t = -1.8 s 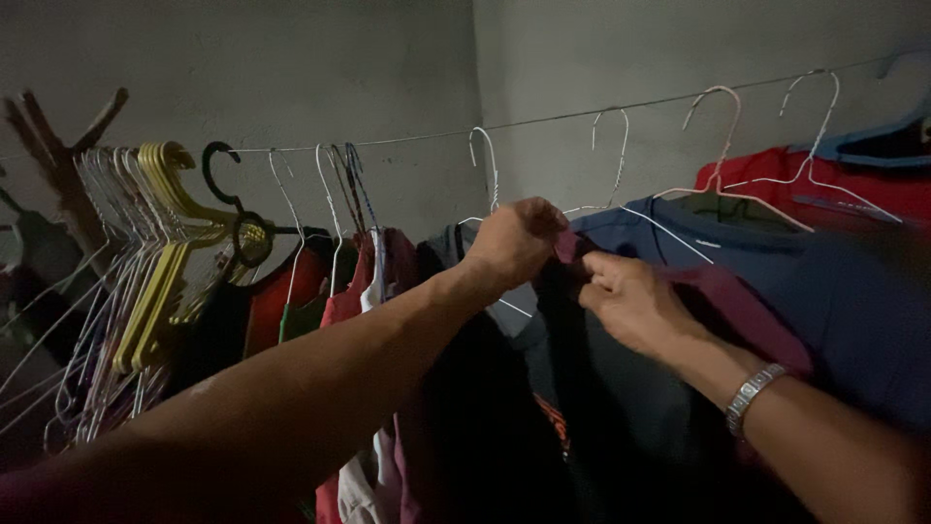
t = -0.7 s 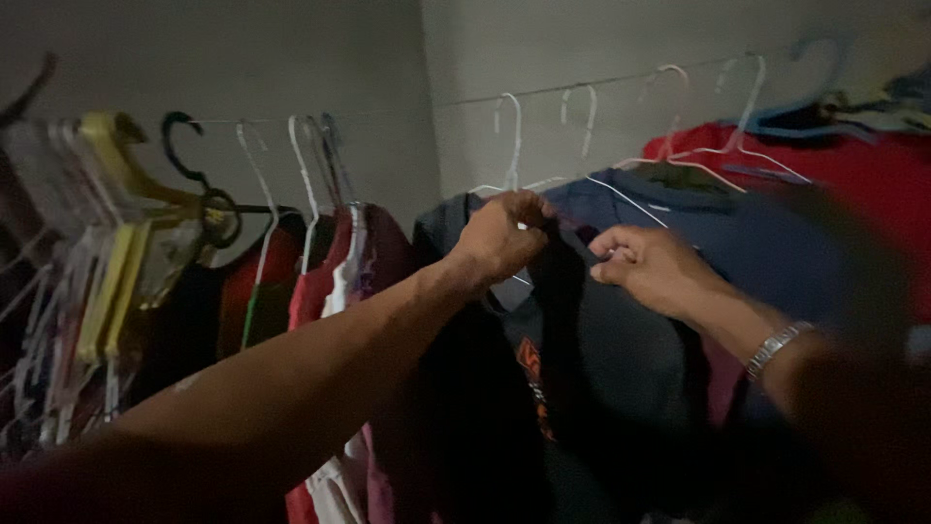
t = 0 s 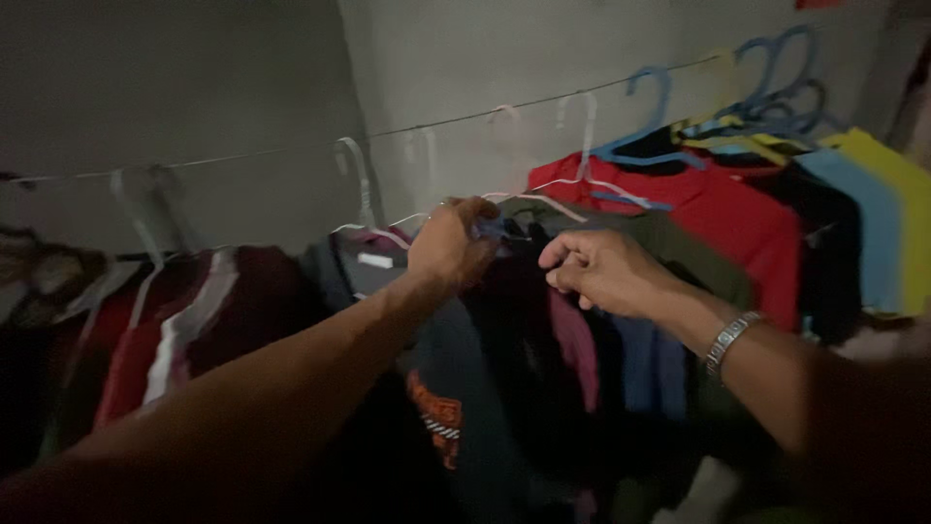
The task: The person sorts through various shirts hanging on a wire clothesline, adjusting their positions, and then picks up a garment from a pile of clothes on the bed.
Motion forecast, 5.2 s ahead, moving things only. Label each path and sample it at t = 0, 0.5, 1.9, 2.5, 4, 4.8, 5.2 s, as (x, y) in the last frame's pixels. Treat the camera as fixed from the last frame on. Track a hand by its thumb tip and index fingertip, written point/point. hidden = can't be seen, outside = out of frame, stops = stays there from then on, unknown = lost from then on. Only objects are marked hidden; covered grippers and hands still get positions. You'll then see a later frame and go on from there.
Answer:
left hand: (487, 242)/(491, 217) (538, 220)/(546, 206) (718, 229)/(725, 198) (763, 229)/(778, 190) (700, 253)/(709, 227) (692, 245)/(709, 222) (625, 244)/(634, 225)
right hand: (554, 278)/(550, 269) (651, 244)/(646, 237) (852, 195)/(844, 187) (847, 202)/(839, 192) (773, 236)/(788, 205) (798, 174)/(805, 157) (665, 199)/(665, 185)

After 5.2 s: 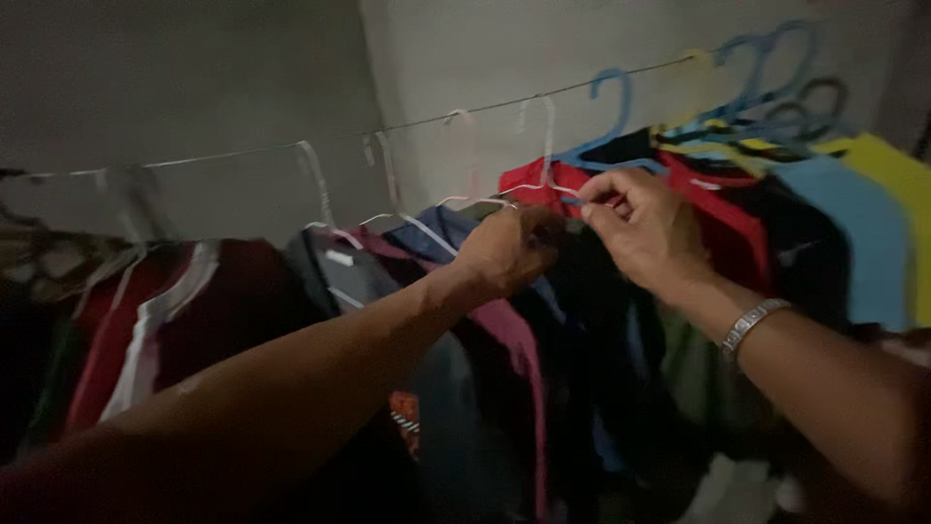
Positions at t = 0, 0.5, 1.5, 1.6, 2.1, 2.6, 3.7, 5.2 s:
maroon T-shirt on blue hanger: (233, 306) (233, 306) (172, 467) (181, 461) (262, 402) (311, 390) (218, 417) outside
white T-shirt: (167, 306) (167, 306) (85, 477) (108, 469) (178, 423) (231, 420) (217, 419) (174, 440)
cream shirt: hidden hidden outside outside (290, 491) (278, 490) stops
left hand: (551, 252)/(565, 233) (385, 272)/(394, 242) (128, 343)/(130, 303) (141, 347)/(138, 298) (195, 340)/(211, 292) (258, 329)/(267, 287) (261, 314)/(270, 295) (198, 350)/(200, 302)
right hand: (586, 208)/(589, 193) (406, 240)/(407, 229) (170, 360)/(173, 332) (189, 355)/(190, 323) (275, 315)/(271, 291) (326, 301)/(325, 278) (279, 302)/(281, 287) (241, 338)/(236, 326)

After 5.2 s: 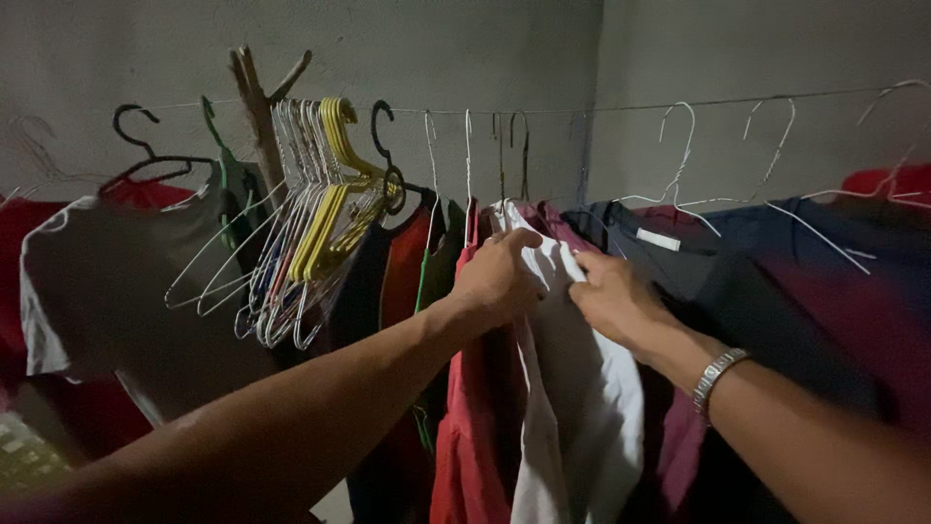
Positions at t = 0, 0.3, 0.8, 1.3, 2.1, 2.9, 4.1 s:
dark gray printed T-shirt: (727, 327) (727, 327) (727, 327) (748, 376) (717, 381) (669, 287) (669, 287)
white T-shirt: (589, 378) (589, 378) (611, 383) (618, 390) (618, 390) (542, 380) (568, 398)
cream shirt: (534, 437) (534, 437) (534, 437) (534, 437) (534, 437) (534, 437) (502, 430)
left hand: (532, 287)/(535, 241) (540, 283)/(545, 241) (571, 254)/(571, 214) (624, 256)/(639, 218) (598, 257)/(614, 226) (467, 268)/(480, 235) (459, 279)/(467, 249)
right hand: (576, 288)/(561, 273) (574, 285)/(566, 274) (677, 217)/(673, 205) (711, 230)/(706, 216) (700, 222)/(691, 209) (536, 284)/(523, 258) (476, 256)/(468, 241)

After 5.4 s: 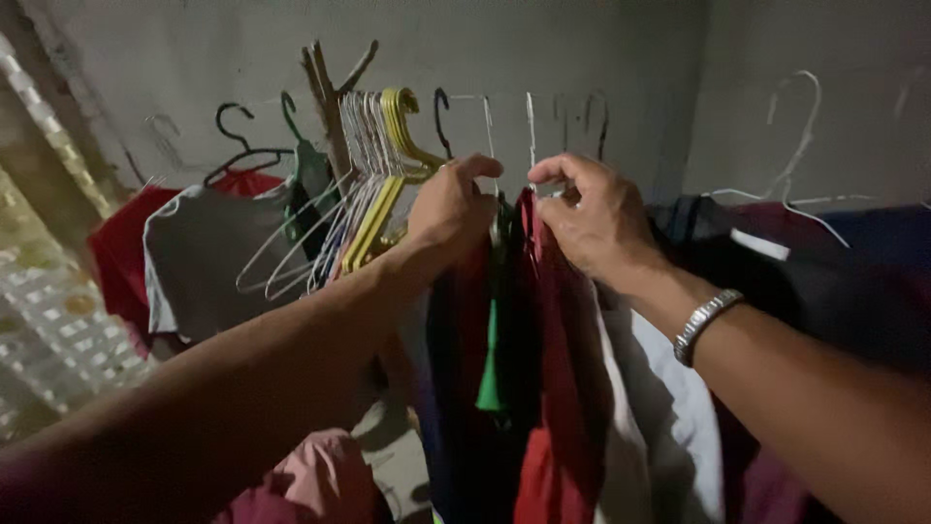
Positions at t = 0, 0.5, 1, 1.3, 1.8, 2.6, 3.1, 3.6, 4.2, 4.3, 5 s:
coral red shirt: (560, 393) (569, 346) (565, 330) (565, 330) (565, 330) (533, 322) (490, 314) (474, 312) (498, 311) (498, 311) (527, 307)
green shirt: (499, 357) (477, 305) (489, 305) (483, 304) (467, 309) (413, 297) (412, 297) (410, 296) (434, 299) stops
navy and orange shirt: (451, 364) (448, 310) (438, 297) (436, 297) (424, 301) (409, 307) (403, 305) (393, 302) (405, 292) stops
bunch of empty hangers: (364, 196) (364, 182) (374, 216) (386, 219) (389, 223) (387, 223) (384, 224) (385, 223) (388, 184) stops
left hand: (486, 202)/(495, 170) (456, 155)/(472, 121) (434, 122)/(464, 88) (440, 116)/(455, 84) (434, 120)/(454, 87) (435, 132)/(455, 98) (439, 140)/(455, 104) (443, 135)/(455, 101) (469, 129)/(486, 98) (481, 136)/(493, 104) (522, 137)/(532, 128)
right hand: (542, 203)/(535, 175) (475, 215)/(473, 191) (481, 199)/(467, 183) (470, 204)/(457, 183) (463, 204)/(456, 182) (524, 133)/(527, 112) (505, 138)/(503, 123) (496, 146)/(492, 147) (567, 113)/(578, 88) (563, 120)/(581, 85) (565, 122)/(568, 101)

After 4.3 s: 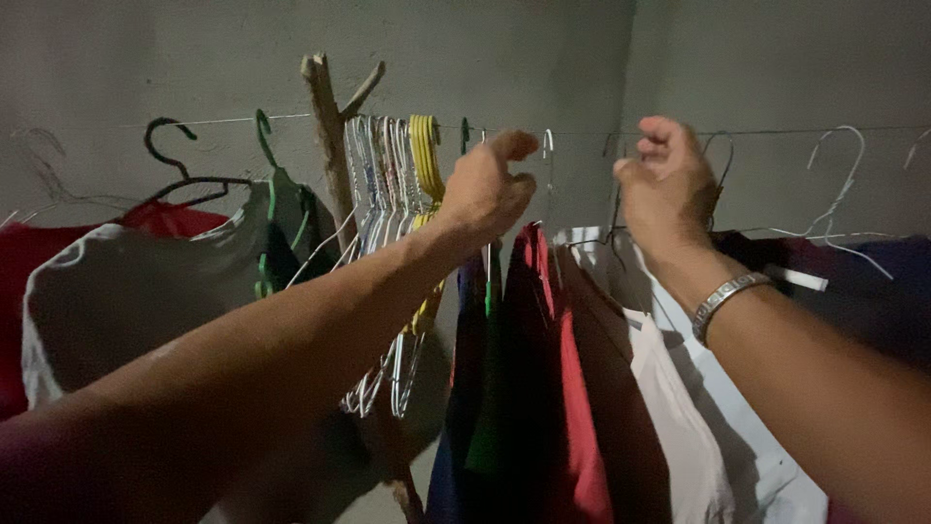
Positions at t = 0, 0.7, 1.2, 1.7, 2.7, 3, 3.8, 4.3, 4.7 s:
dark gray printed T-shirt: (800, 298) (800, 298) (800, 298) (800, 298) (800, 298) (800, 298) (917, 423) (872, 452) (872, 452)
maroon T-shirt on blue hanger: (670, 274) (670, 274) (670, 274) (670, 274) (741, 388) (771, 437) stops
white T-shirt: (720, 408) (720, 408) (720, 408) (669, 381) (687, 378) (706, 392) (753, 411) (767, 492) (767, 492)
coral red shirt: (560, 386) (574, 373) (559, 372) (573, 407) stops
left hand: (524, 179)/(533, 144) (563, 182)/(566, 172) (547, 177)/(548, 157) (580, 186)/(585, 153) (653, 177)/(651, 154) (661, 182)/(658, 160) (681, 204)/(664, 163) (737, 264)/(681, 179) (737, 352)/(720, 339)
right hand: (622, 165)/(640, 130) (630, 168)/(627, 145) (670, 161)/(687, 141) (641, 187)/(641, 172) (709, 179)/(701, 175) (808, 169)/(816, 150) (827, 194)/(827, 167) (896, 256)/(893, 219) outside

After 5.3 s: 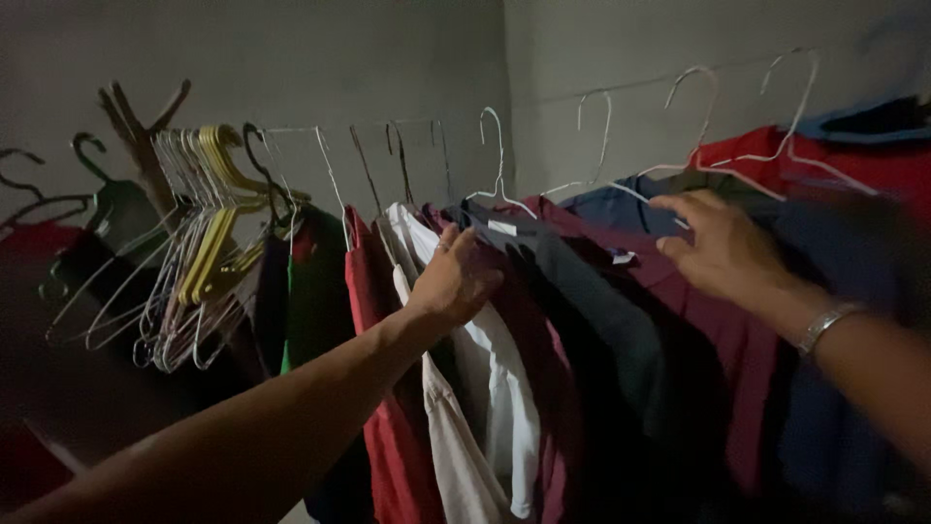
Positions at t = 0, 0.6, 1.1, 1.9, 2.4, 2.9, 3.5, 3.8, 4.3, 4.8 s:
maroon T-shirt on blue hanger: (545, 371) (545, 371) (545, 371) (522, 403) (550, 369) (540, 377) (550, 385) (567, 396) (545, 416) (545, 416)
white T-shirt: (495, 371) (495, 371) (495, 371) (495, 371) (495, 371) (495, 371) (471, 403) (503, 400) (478, 412) (478, 412)
cream shirt: (451, 429) (451, 429) (451, 429) (447, 460) (435, 484) (416, 497) (446, 513) stops
left hand: (495, 280)/(478, 242) (448, 280)/(423, 217) (412, 326)/(393, 267) (473, 382)/(447, 332) (425, 393)/(412, 353) (426, 387)/(413, 338) (475, 343)/(457, 281) (501, 353)/(499, 305) (409, 346)/(393, 292) (290, 414)/(260, 350)
right hand: (662, 246)/(656, 201) (601, 258)/(595, 205) (531, 317)/(517, 270) (501, 354)/(490, 314) (566, 331)/(564, 298) (563, 325)/(558, 307) (548, 328)/(541, 302) (514, 310)/(505, 276) (436, 300)/(424, 260) (306, 358)/(292, 312)

